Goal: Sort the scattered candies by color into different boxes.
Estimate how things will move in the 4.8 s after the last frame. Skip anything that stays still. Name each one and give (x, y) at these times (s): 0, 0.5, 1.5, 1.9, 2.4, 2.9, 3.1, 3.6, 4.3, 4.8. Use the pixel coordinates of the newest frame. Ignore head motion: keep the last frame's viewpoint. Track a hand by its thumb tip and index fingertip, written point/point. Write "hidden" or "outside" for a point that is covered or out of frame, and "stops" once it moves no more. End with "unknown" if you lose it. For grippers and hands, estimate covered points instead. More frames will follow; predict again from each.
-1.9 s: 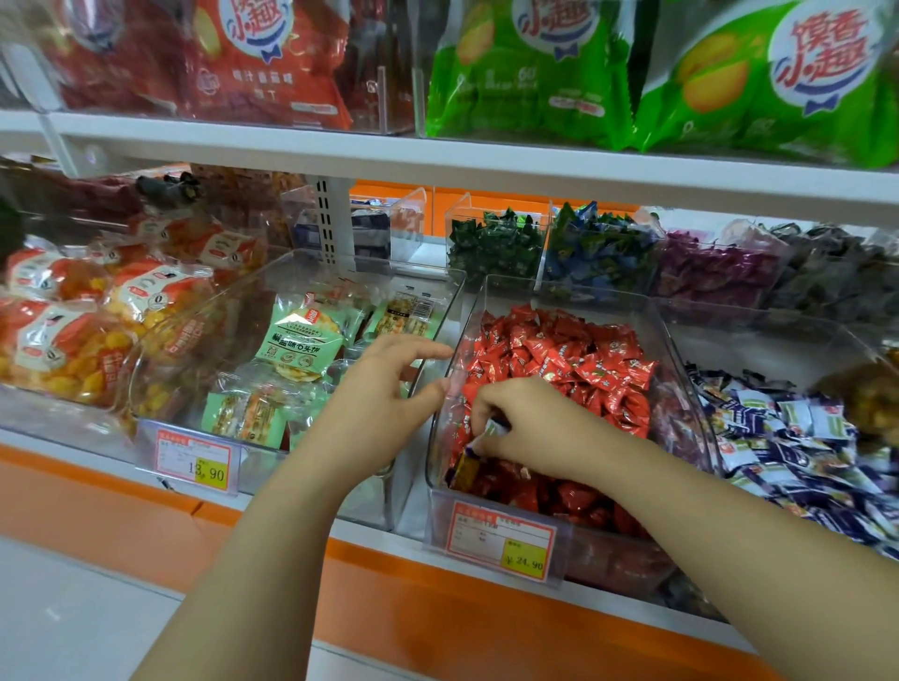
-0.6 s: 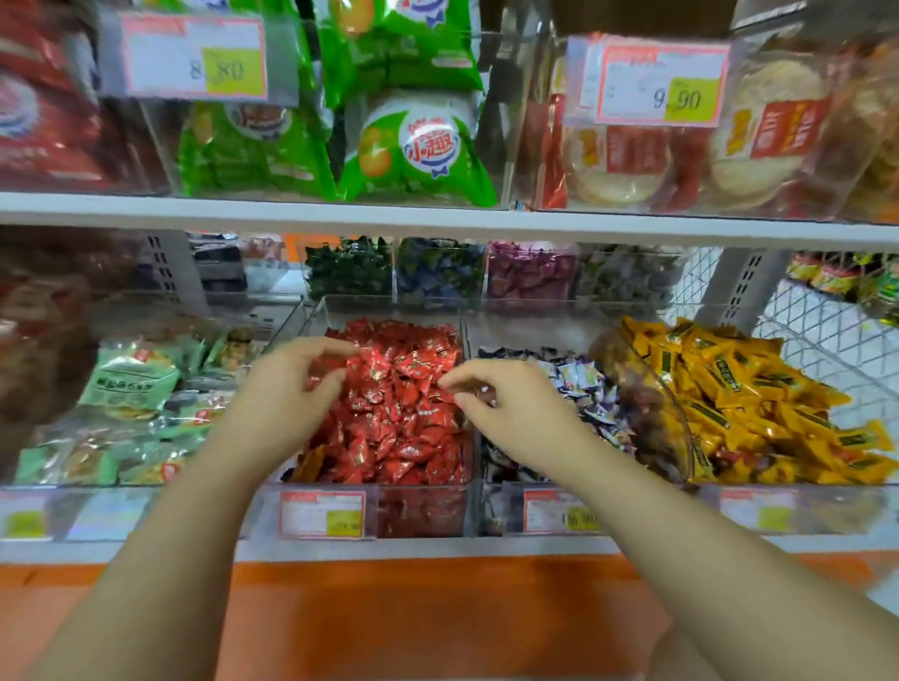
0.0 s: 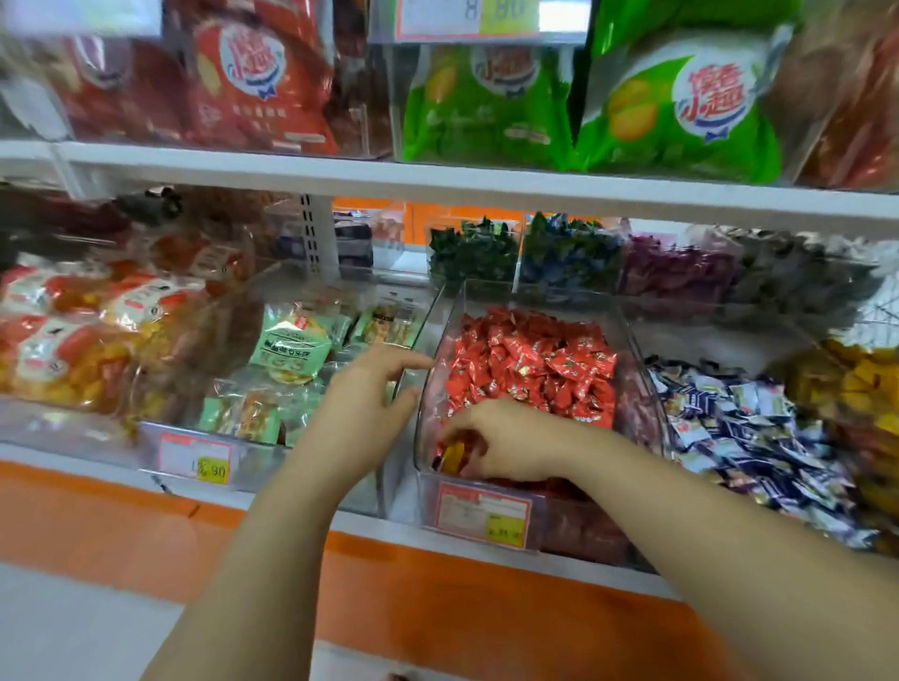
yellow wrapped candy: (454, 456) (481, 417) hidden hidden hidden hidden hidden hidden hidden hidden
left hand: (413, 379)/(436, 353) (424, 352)/(445, 325) (698, 375)/(720, 357) (667, 368)/(690, 350) (437, 378)/(453, 358) (415, 368)/(436, 347) (420, 366)/(440, 346) (448, 366)/(462, 347) (441, 373)/(460, 354) (441, 373)/(461, 353)
right hand: (466, 466)/(434, 444) (482, 426)/(486, 411) outside outside (562, 390)/(543, 375) (448, 464)/(432, 456) (451, 457)/(445, 461) (693, 344)/(697, 345) (492, 470)/(496, 504) (512, 426)/(450, 416)

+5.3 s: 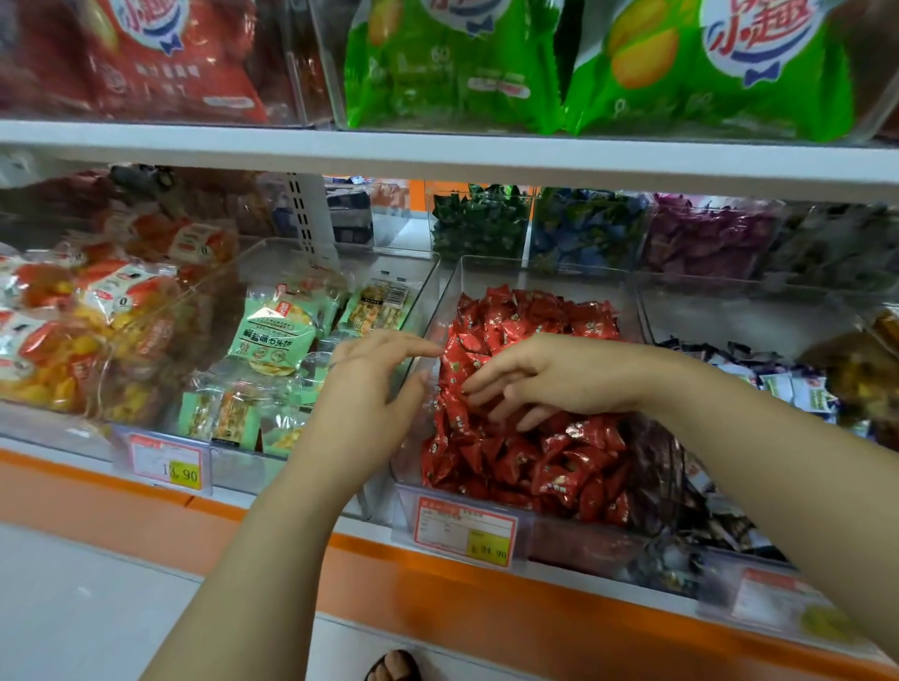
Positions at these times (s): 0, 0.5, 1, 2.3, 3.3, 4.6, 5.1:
left hand: (421, 369)/(441, 345) (415, 372)/(438, 349) (418, 372)/(441, 348) (556, 435)/(573, 413) (574, 483)/(587, 510) (587, 464)/(589, 442) (556, 411)/(585, 405)
right hand: (499, 397)/(458, 399) (430, 456)/(412, 489) (461, 384)/(433, 386) (653, 416)/(621, 398) (653, 420)/(618, 402) (662, 399)/(633, 382) (662, 399)/(633, 384)

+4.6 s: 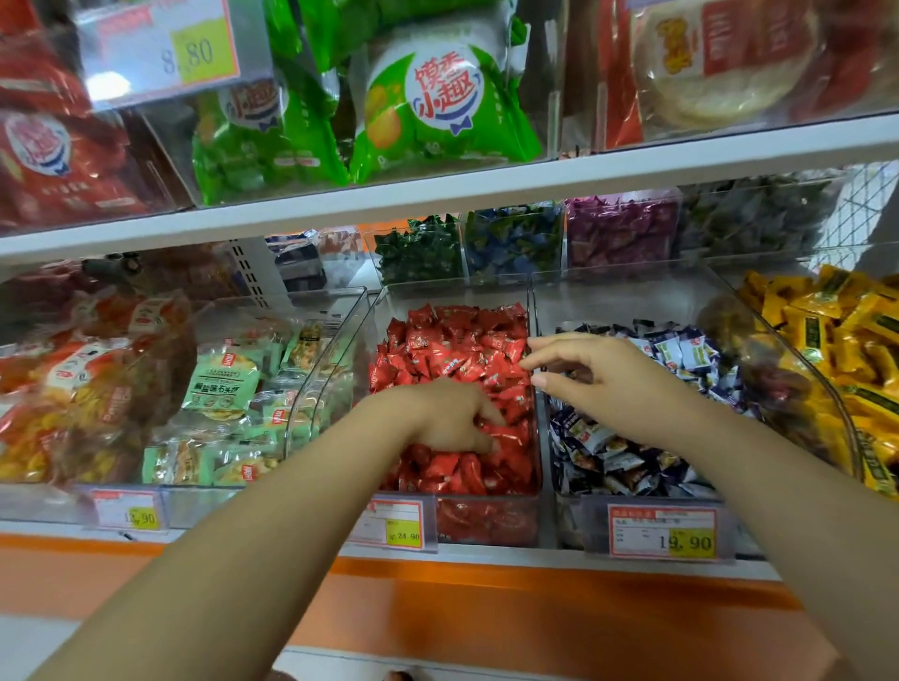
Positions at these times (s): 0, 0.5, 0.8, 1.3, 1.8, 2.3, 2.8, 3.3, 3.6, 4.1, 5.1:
left hand: (498, 447)/(506, 428) (451, 403)/(478, 394) (477, 390)/(480, 361) (461, 447)/(492, 432) (515, 336)/(517, 325) (461, 413)/(483, 405) (459, 392)/(488, 382) (468, 397)/(478, 402) (436, 391)/(447, 394) (408, 343)/(410, 322) (334, 343)/(352, 311)
right hand: (529, 376)/(510, 367) (529, 376)/(509, 368) (529, 375)/(510, 366) (527, 373)/(510, 366) (525, 359)/(509, 355) (525, 357)/(508, 355) (525, 358)/(508, 355) (525, 360)/(505, 354) (524, 359)/(502, 352) (513, 356)/(502, 357) (429, 380)/(417, 367)

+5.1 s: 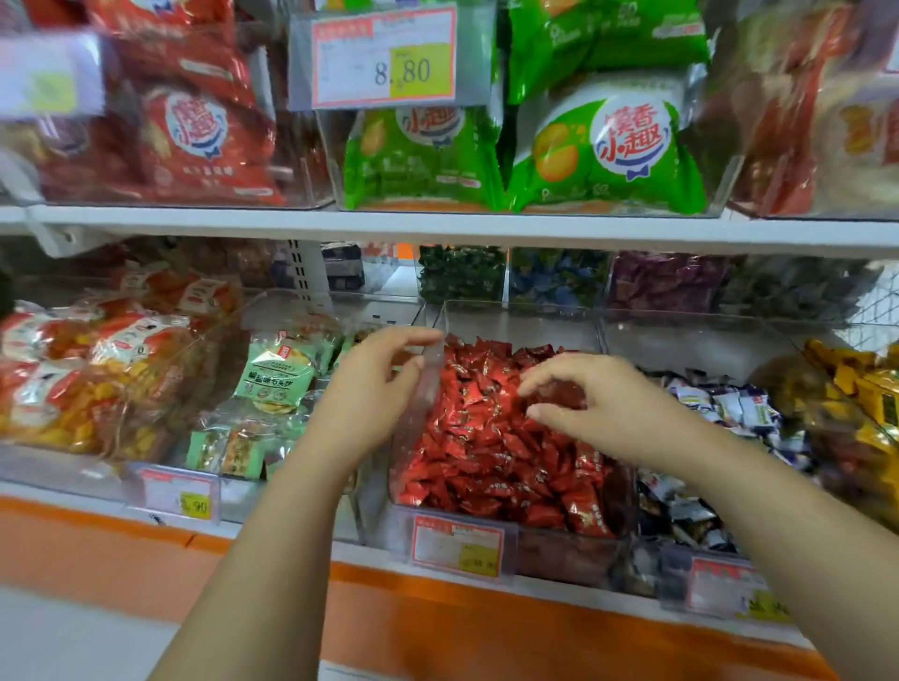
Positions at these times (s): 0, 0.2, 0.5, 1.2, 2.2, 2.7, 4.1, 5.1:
left hand: (423, 356)/(448, 327) (409, 387)/(431, 358) (408, 386)/(424, 357) (409, 384)/(427, 354) (410, 383)/(429, 349) (410, 377)/(432, 345) (710, 400)/(719, 378) outside
right hand: (521, 407)/(509, 392) (434, 471)/(413, 440) (492, 426)/(479, 402) (483, 398)/(446, 376) (467, 416)/(458, 407) (497, 392)/(476, 386) (858, 478)/(813, 433) outside

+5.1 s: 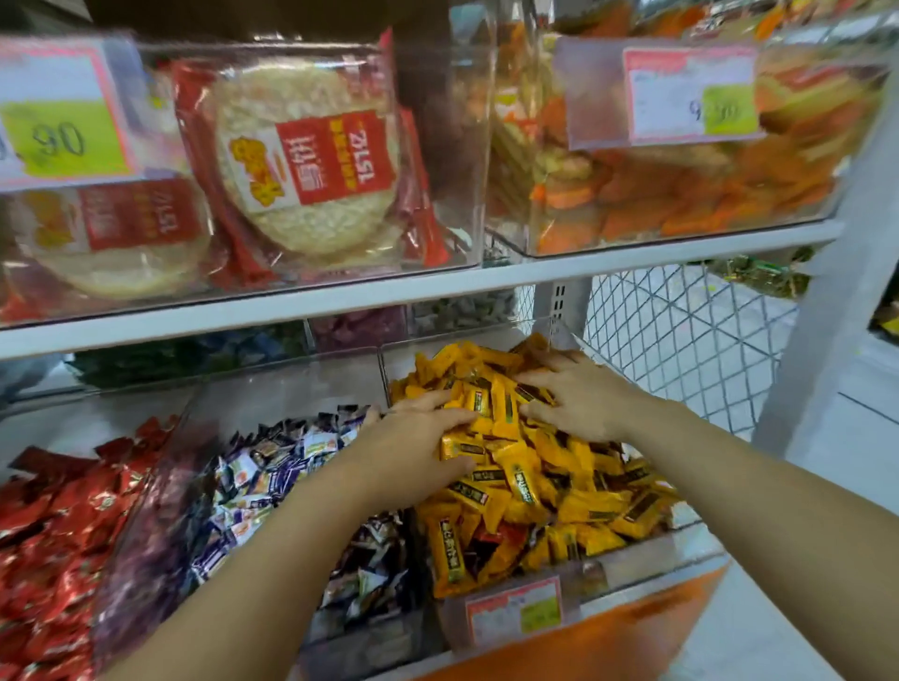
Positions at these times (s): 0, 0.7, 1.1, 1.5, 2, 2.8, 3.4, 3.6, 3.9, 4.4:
red wrapped candy: (493, 535) (493, 535) (512, 528) (511, 494) (340, 486) hidden hidden hidden hidden hidden
left hand: (479, 456)/(484, 405) (493, 524)/(509, 503) (503, 523)/(504, 494) (515, 493)/(522, 487) (333, 487)/(342, 467) (169, 518)/(191, 481) (444, 488)/(463, 482) (452, 493)/(469, 489) (456, 484)/(474, 472) (454, 480)/(476, 463)
right hand: (517, 406)/(506, 370) (520, 509)/(502, 490) (533, 490)/(517, 475) (595, 541)/(566, 533) (420, 517)/(416, 503) (354, 524)/(345, 514) (501, 510)/(475, 485) (499, 478)/(479, 457) (495, 449)/(481, 430) (496, 501)/(474, 483)

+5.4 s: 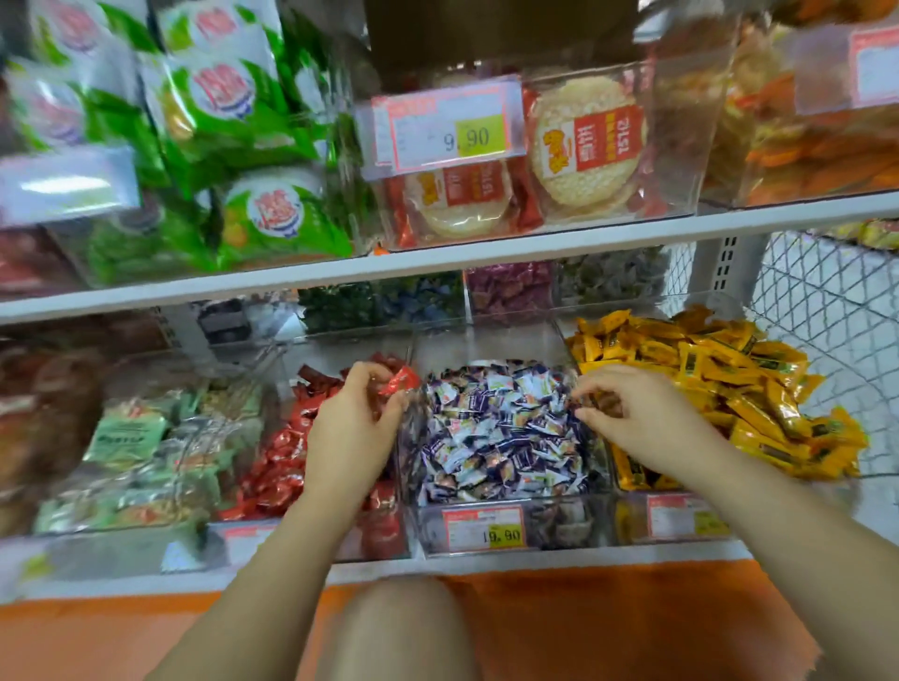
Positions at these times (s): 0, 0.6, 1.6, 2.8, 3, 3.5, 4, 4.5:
red wrapped candy: hidden hidden (642, 453) (642, 453) (642, 453) (637, 392) (408, 388) hidden
left hand: (402, 391)/(387, 381) (488, 375)/(498, 354) (624, 415)/(636, 402) (622, 417)/(635, 408) (619, 415)/(632, 408) (638, 416)/(646, 388) (400, 398)/(397, 380) (400, 399)/(409, 373)
right hand: (575, 407)/(568, 395) (629, 414)/(610, 401) (668, 343)/(696, 357) (642, 423)/(620, 404) (633, 456)/(611, 437) (628, 397)/(633, 393) (566, 397)/(563, 402) (599, 394)/(593, 398)

